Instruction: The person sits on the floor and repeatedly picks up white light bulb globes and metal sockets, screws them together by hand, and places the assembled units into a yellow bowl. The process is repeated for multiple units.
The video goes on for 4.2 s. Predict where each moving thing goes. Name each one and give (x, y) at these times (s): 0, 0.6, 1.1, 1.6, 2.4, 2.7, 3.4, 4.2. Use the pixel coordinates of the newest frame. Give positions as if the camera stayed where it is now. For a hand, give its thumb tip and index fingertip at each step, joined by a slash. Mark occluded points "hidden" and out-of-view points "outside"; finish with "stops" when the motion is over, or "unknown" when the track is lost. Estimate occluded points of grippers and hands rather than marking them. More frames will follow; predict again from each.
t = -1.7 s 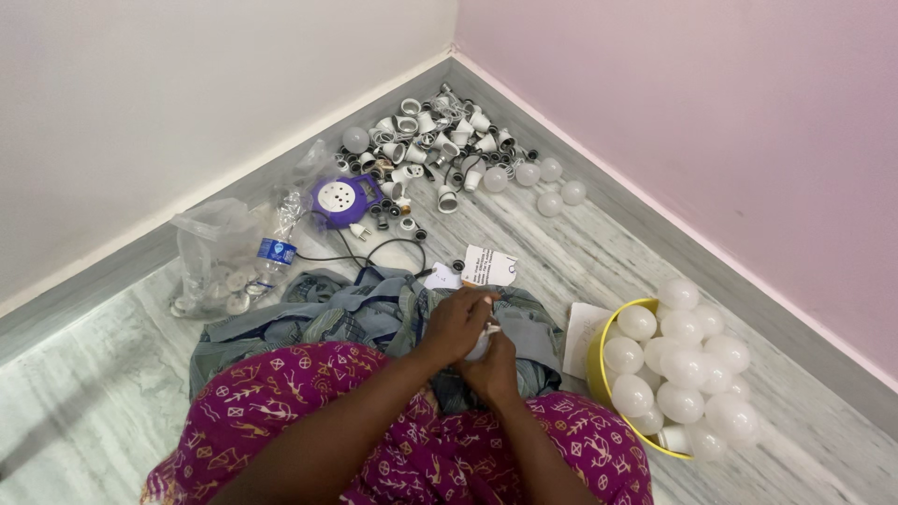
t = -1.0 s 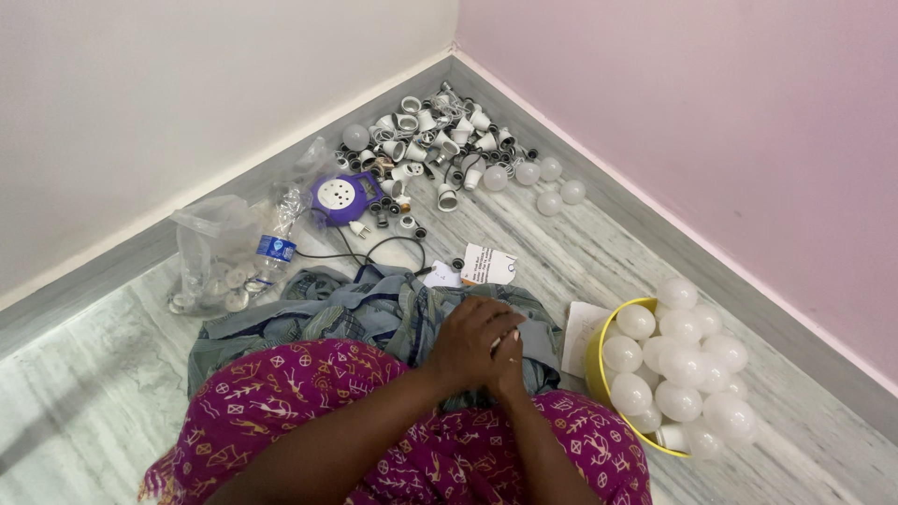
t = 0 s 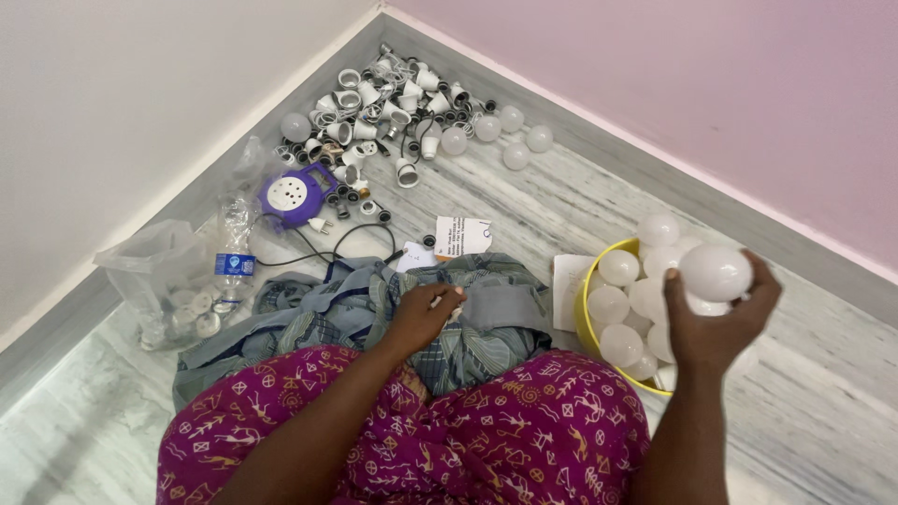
white LED bulb: (714, 275) (710, 272) (708, 276) (681, 278) stops
white bulb with socket housing: (429, 144) (429, 144) (429, 144) (429, 144) (429, 144) (428, 168) (424, 224) (442, 298)
small metal tool: (449, 304) (450, 311) (450, 309) (452, 308) (398, 377) (398, 341) (399, 271) (458, 320)
left hand: (459, 292)/(461, 297) (467, 302)/(462, 299) (468, 304)/(463, 300) (468, 304)/(467, 300) (425, 372)/(432, 365) (420, 358)/(429, 351) (408, 251)/(418, 249) (463, 315)/(462, 299)
right hand: (659, 274)/(737, 257) (678, 277)/(725, 265) (675, 281)/(721, 270) (657, 242)/(700, 227) (459, 237)/(462, 215) (441, 183)/(432, 158) (443, 248)/(451, 242) (484, 292)/(462, 297)

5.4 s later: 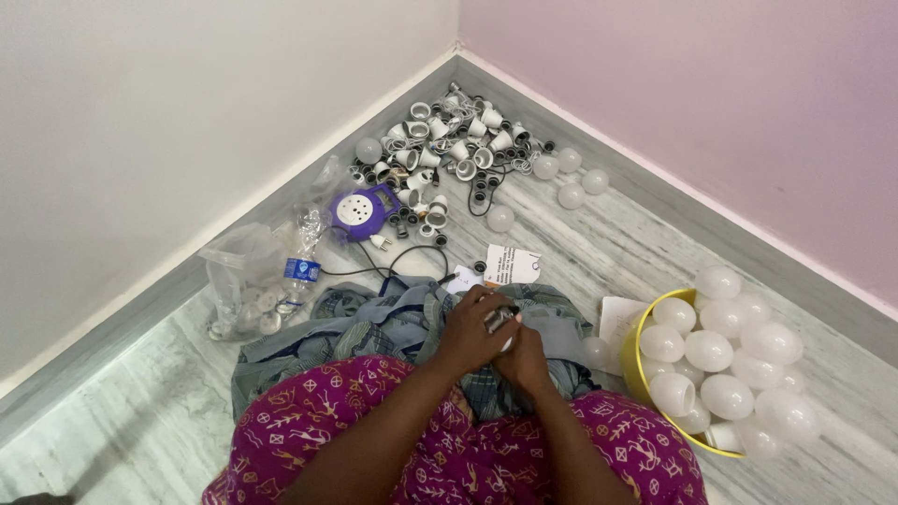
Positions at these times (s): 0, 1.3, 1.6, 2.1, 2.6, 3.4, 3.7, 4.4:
white bulb with socket housing: (505, 337) (482, 354) (499, 349) (508, 332) (511, 328) (504, 338) (495, 339) (519, 337)
left hand: (516, 321)/(509, 304) (500, 313)/(503, 325) (506, 320)/(501, 314) (524, 343)/(524, 325) (514, 310)/(516, 307) (512, 317)/(509, 317) (494, 299)/(505, 303) (525, 338)/(518, 326)

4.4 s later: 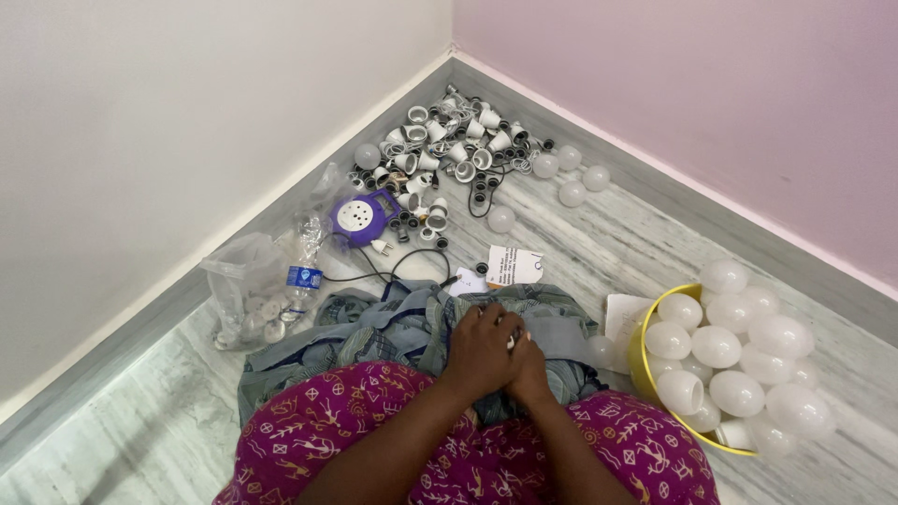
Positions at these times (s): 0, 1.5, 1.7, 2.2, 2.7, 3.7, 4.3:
white bulb with socket housing: (514, 338) (489, 351) (504, 349) (505, 346) (512, 336) (494, 347) hidden
left hand: (525, 338)/(518, 326) (491, 308)/(504, 315) (504, 319)/(509, 315) (498, 320)/(500, 314) (486, 318)/(499, 303) (500, 302)/(501, 315) (517, 335)/(504, 329)
right hand: (493, 354)/(499, 345) (477, 368)/(483, 356) (481, 354)/(484, 349) (486, 353)/(485, 346) (487, 341)/(487, 332) (475, 365)/(478, 352) (479, 363)/(490, 346)

